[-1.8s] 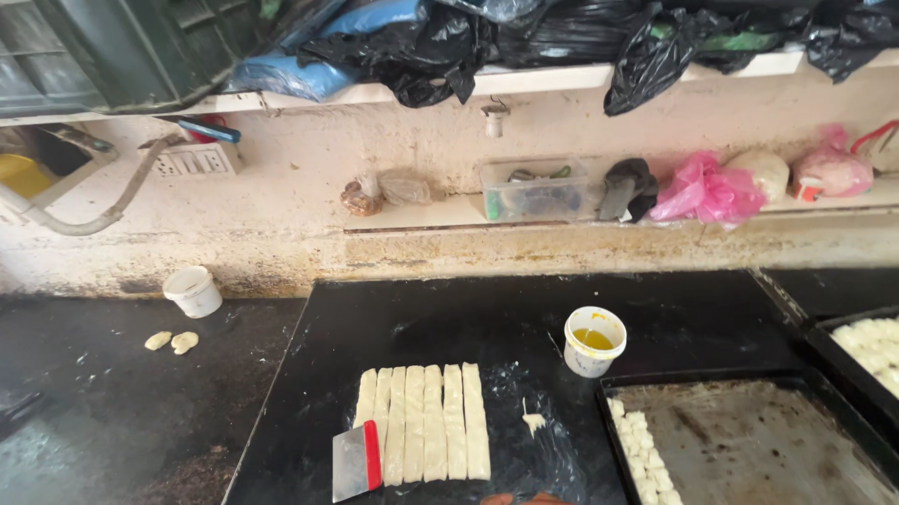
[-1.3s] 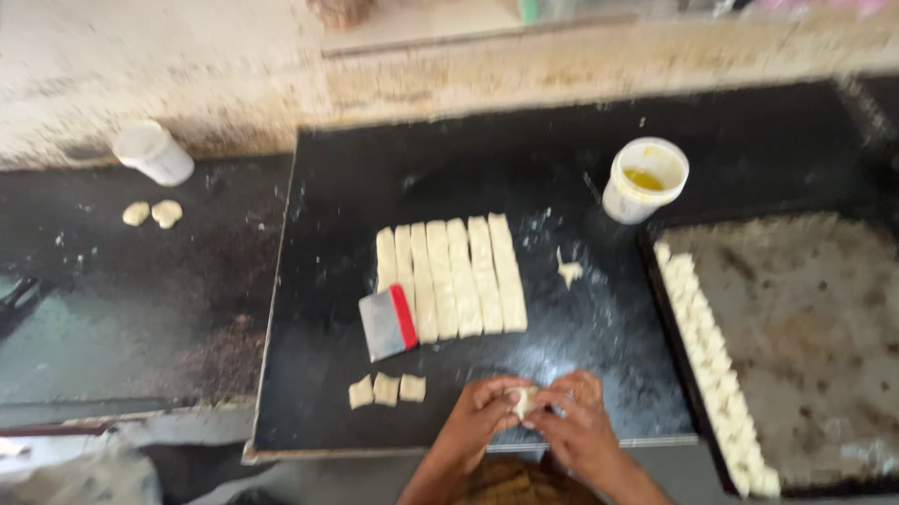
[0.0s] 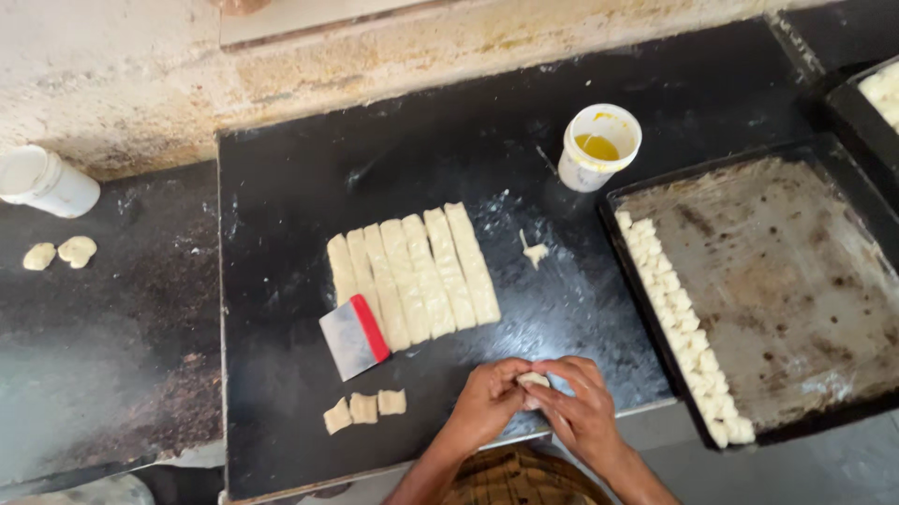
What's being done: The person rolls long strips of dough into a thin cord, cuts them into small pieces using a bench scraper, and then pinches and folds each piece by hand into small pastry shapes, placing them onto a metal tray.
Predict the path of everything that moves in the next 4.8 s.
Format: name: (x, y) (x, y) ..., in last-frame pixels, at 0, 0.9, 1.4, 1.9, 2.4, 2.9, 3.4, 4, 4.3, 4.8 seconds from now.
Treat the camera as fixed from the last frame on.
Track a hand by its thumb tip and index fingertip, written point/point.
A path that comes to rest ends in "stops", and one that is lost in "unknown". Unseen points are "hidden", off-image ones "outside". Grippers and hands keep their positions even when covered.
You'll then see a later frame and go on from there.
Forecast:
small dough piece: (532, 382) (671, 244) (631, 221) hidden hidden hidden hidden hidden hidden hidden
small dough piece: (392, 403) (392, 403) (392, 403) (362, 383) (413, 383) (472, 392) (491, 369) (470, 358) (487, 367) (563, 367)
left hand: (532, 388)/(542, 374) (630, 307)/(604, 294) (508, 362)/(507, 348) (275, 412)/(260, 401) (413, 388)/(424, 378) (467, 395)/(471, 374) (493, 369)/(488, 355) (470, 366)/(478, 339) (485, 373)/(483, 332) (543, 368)/(557, 358)
right hand: (533, 397)/(527, 381) (673, 257)/(666, 240) (636, 219)/(647, 195) (379, 380)/(375, 364) (418, 401)/(423, 371) (525, 248)/(524, 243) (535, 270)/(528, 263) (487, 366)/(475, 352) (503, 365)/(493, 347) (564, 383)/(555, 364)

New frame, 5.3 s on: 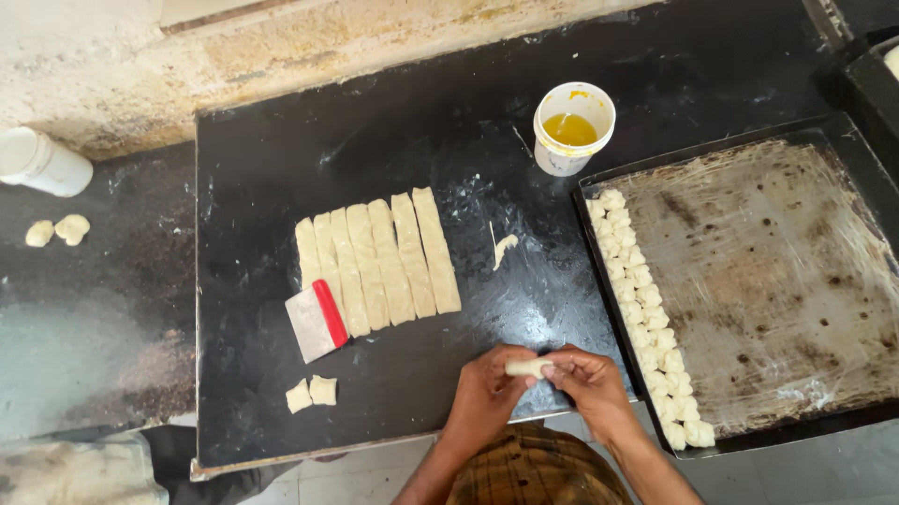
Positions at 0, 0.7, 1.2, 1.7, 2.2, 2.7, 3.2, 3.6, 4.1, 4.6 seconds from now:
small dough piece: (528, 368) (512, 382) (641, 393) (738, 425) (727, 415) stops
small dough piece: (323, 390) (323, 390) (323, 390) (323, 390) (323, 390) (338, 404) (438, 394) (510, 389) (513, 385) (432, 368)
left hand: (535, 380)/(535, 362) (506, 379)/(525, 375) (570, 372)/(588, 352) (585, 380)/(595, 370) (341, 390)/(350, 378) (303, 408)/(304, 394) (432, 395)/(427, 370) (498, 390)/(511, 378) (509, 395)/(503, 372) (427, 370)/(423, 345)
right hand: (547, 372)/(540, 360) (514, 393)/(525, 352) (658, 404)/(647, 381) (748, 418)/(742, 403) (391, 374)/(388, 357) (342, 404)/(343, 391) (434, 386)/(426, 378) (514, 404)/(503, 388) (520, 369)/(514, 363) (484, 258)/(481, 254)

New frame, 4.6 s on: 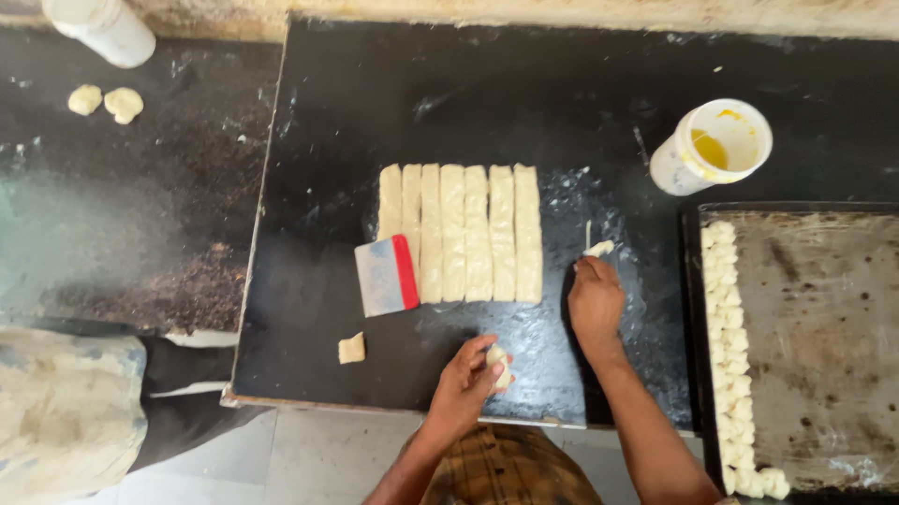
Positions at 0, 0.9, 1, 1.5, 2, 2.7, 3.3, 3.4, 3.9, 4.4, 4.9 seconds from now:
small dough piece: (499, 366) (518, 378) (527, 383) (590, 403) (713, 452) (758, 483) stops
small dough piece: (351, 348) (351, 348) (351, 348) (351, 348) (351, 348) (351, 348) (314, 348) (329, 355) (448, 392) (490, 379) (522, 370)
thin dough scrap: (598, 250) (587, 256) (587, 256) (587, 256) (587, 256) (587, 256) (587, 256) (587, 256) (587, 256) (561, 260) hidden
left hand: (499, 369)/(495, 341) (512, 387)/(517, 332) (520, 391)/(526, 339) (590, 400)/(604, 390) (711, 430)/(707, 409) (610, 404)/(611, 386) (250, 397)/(248, 382) (261, 392)/(259, 378) (453, 377)/(458, 377) (486, 366)/(495, 370) (522, 374)/(533, 359)
right hand: (580, 269)/(577, 264) (544, 377)/(539, 354) (534, 380)/(524, 367) (605, 421)/(606, 409) (730, 468)/(723, 440) (813, 475)/(810, 442) (327, 353)/(323, 333) (332, 357)/(330, 341) (522, 339)/(524, 330) (565, 259)/(562, 249) (530, 383)/(529, 370)

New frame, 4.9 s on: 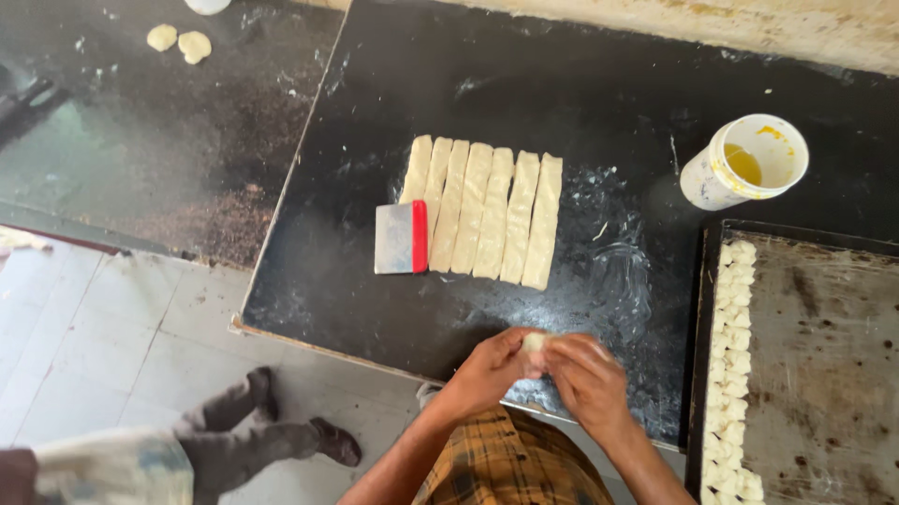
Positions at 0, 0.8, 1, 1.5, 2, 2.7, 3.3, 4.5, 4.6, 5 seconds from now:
small dough piece: (534, 345) (489, 350) (468, 354) (487, 364) (568, 394) (789, 482) (757, 486) hidden hidden hidden
long dough strip: (544, 222) (544, 222) (544, 222) (544, 222) (544, 222) (544, 222) (544, 222) (480, 301) (467, 312) (438, 325)
left hand: (532, 350)/(545, 338) (485, 335)/(504, 346) (473, 348)/(492, 357) (484, 367)/(496, 347) (555, 386)/(574, 379) (668, 445)/(672, 423) (573, 371)/(581, 373) (430, 274)/(481, 284) (411, 278)/(467, 287) (366, 293)/(423, 313)
right hand: (539, 360)/(541, 347) (489, 373)/(483, 352) (483, 359)/(496, 324) (508, 371)/(507, 357) (566, 417)/(563, 398) (761, 481)/(765, 460) (785, 451)/(807, 432) (409, 365)/(429, 331) (444, 358)/(464, 330) (487, 306)/(506, 300)

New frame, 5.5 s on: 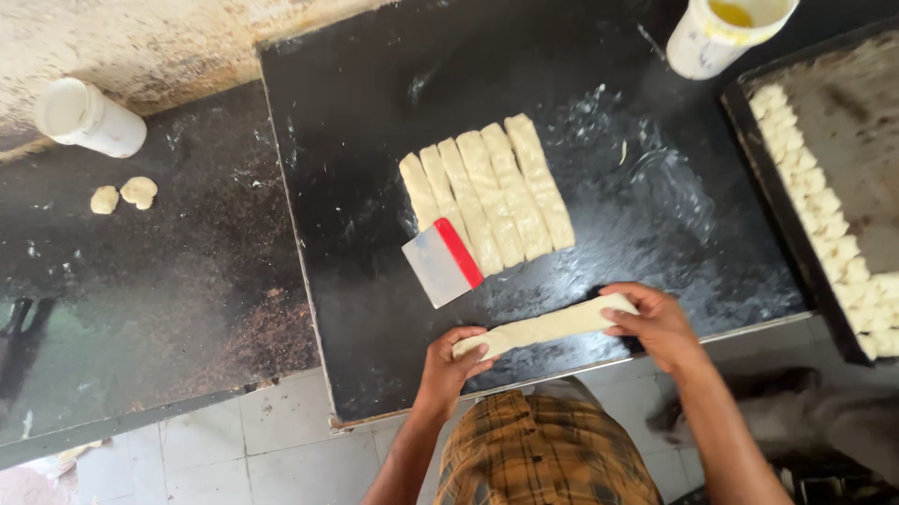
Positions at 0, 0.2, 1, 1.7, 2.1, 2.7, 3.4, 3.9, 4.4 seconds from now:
long dough strip: (545, 327) (552, 335) (563, 313) (588, 307) (591, 297) (598, 307) (590, 313) (576, 327) (576, 327)
left hand: (482, 349)/(483, 336) (471, 356)/(475, 342) (546, 328)/(549, 311) (645, 347)/(625, 301) (607, 352)/(586, 311) (475, 340)/(462, 343) (446, 355)/(441, 338) (445, 369)/(436, 343) (436, 364)/(433, 356)
right hand: (608, 315)/(602, 293) (638, 316)/(635, 296) (649, 295)/(645, 277) (720, 263)/(721, 250) (658, 334)/(667, 261) (593, 390)/(602, 294) (484, 439)/(485, 338) (631, 352)/(612, 284) (682, 244)/(687, 221)

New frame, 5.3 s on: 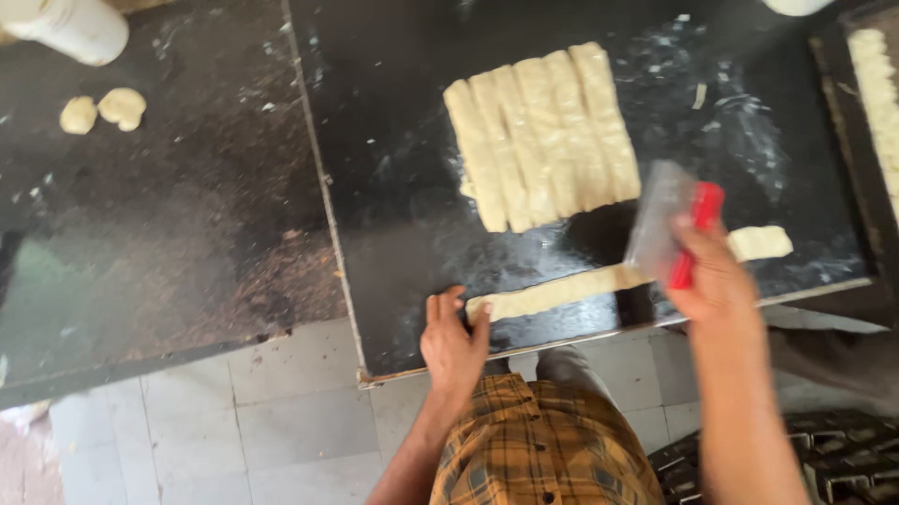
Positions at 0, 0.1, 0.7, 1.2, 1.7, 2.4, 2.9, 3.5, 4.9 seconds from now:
bench scraper with red handle: (674, 227) (770, 249) (791, 240) (765, 237) (734, 252) (629, 263) (586, 263) (569, 291) (475, 300)
long dough strip: (618, 278) (618, 278) (618, 278) (618, 278) (618, 278) (618, 278) (618, 278) (618, 278) (456, 314)
left hand: (484, 305)/(459, 287) (483, 305)/(460, 289) (489, 304)/(471, 299) (495, 301)/(475, 296) (494, 307)/(480, 294) (486, 310)/(476, 298) (483, 317)/(475, 305) (467, 320)/(458, 302) (444, 313)/(444, 306)
right hand: (676, 225)/(680, 197) (770, 251)/(799, 217) (798, 245)/(835, 226) (775, 238)/(810, 216) (736, 250)/(769, 230) (629, 266)/(654, 243) (589, 270)/(610, 242) (563, 298)/(584, 272) (484, 303)/(497, 276)

